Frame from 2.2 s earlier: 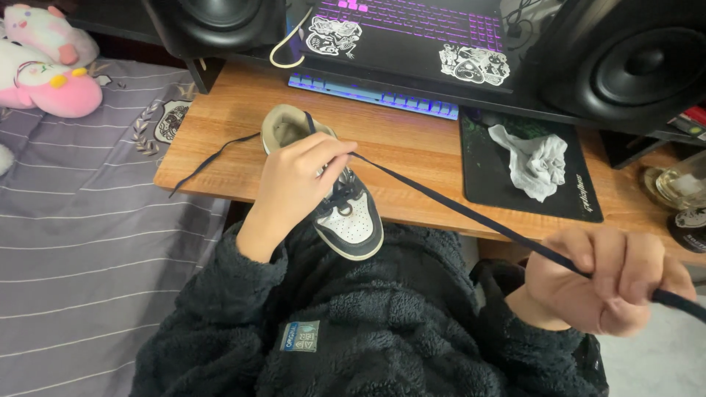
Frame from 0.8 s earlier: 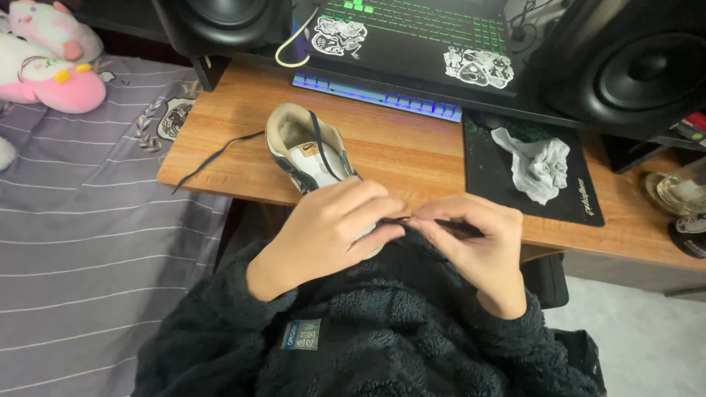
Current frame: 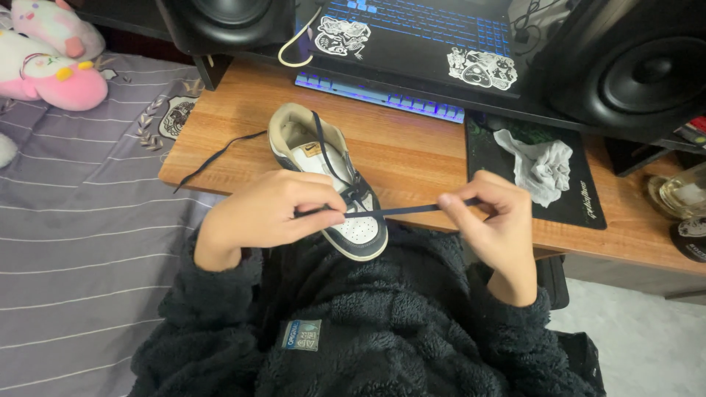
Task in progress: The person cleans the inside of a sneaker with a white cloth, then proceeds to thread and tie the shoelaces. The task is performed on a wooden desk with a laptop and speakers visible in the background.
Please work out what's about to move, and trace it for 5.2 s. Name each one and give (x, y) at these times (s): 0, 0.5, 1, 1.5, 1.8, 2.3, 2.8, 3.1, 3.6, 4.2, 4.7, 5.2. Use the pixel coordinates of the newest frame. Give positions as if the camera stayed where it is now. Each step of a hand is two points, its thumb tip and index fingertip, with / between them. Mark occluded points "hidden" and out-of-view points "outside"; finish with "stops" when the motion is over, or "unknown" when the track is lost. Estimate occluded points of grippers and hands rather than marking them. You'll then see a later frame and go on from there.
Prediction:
navy blue shoelace: (370, 213) (355, 191) (339, 202) (330, 205) (330, 206) (333, 203) (331, 200) (332, 199) (333, 197) (336, 196) stops
left hand: (344, 215)/(339, 220) (300, 197)/(304, 206) (309, 206)/(308, 221) (310, 208)/(313, 218) (310, 207)/(315, 219) (312, 205)/(321, 215) (316, 203)/(329, 207) (318, 204)/(324, 201) (326, 199)/(325, 203) (326, 201)/(323, 206) (335, 209)/(322, 206) (336, 208)/(319, 209)
right hand: (439, 198)/(444, 206) (456, 155)/(468, 183) (351, 191)/(348, 185) (337, 201)/(329, 198) (334, 206)/(325, 197) (334, 197)/(328, 196) (332, 200)/(330, 196) (331, 199)/(330, 194) (333, 195)/(338, 192) (337, 193)/(334, 183) (335, 195)/(335, 187) (342, 184)/(344, 180)

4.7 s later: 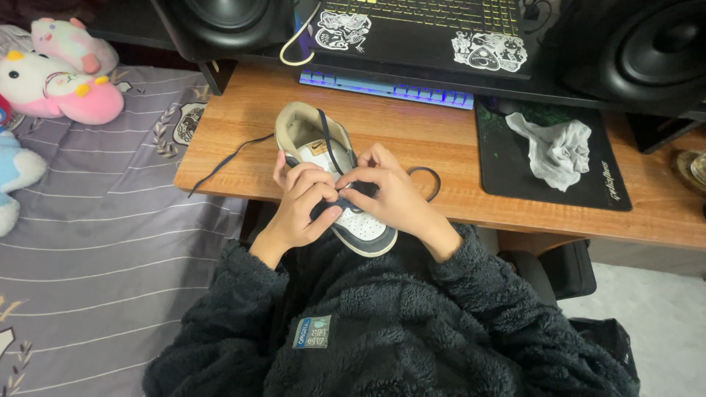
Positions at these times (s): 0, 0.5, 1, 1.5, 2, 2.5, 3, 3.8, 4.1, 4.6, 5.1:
navy blue shoelace: (343, 198) (347, 197) (353, 192) (357, 189) (346, 197) (351, 194) (354, 187) (342, 194) (344, 195) (354, 189) (358, 187)
left hand: (342, 208)/(329, 206) (342, 207)/(327, 209) (337, 203)/(319, 210) (338, 200)/(312, 213) (337, 199)/(313, 212) (337, 200)/(312, 210) (335, 200)/(308, 212) (335, 203)/(313, 213) (328, 203)/(326, 208) (332, 203)/(334, 210) (343, 203)/(338, 201)
right hand: (342, 194)/(341, 186) (348, 183)/(350, 179) (373, 167)/(373, 164) (447, 122)/(449, 122) (347, 187)/(343, 177) (359, 170)/(365, 167) (447, 115)/(450, 120) (347, 186)/(343, 179) (349, 187)/(352, 183) (380, 159)/(381, 162) (394, 152)/(395, 159)

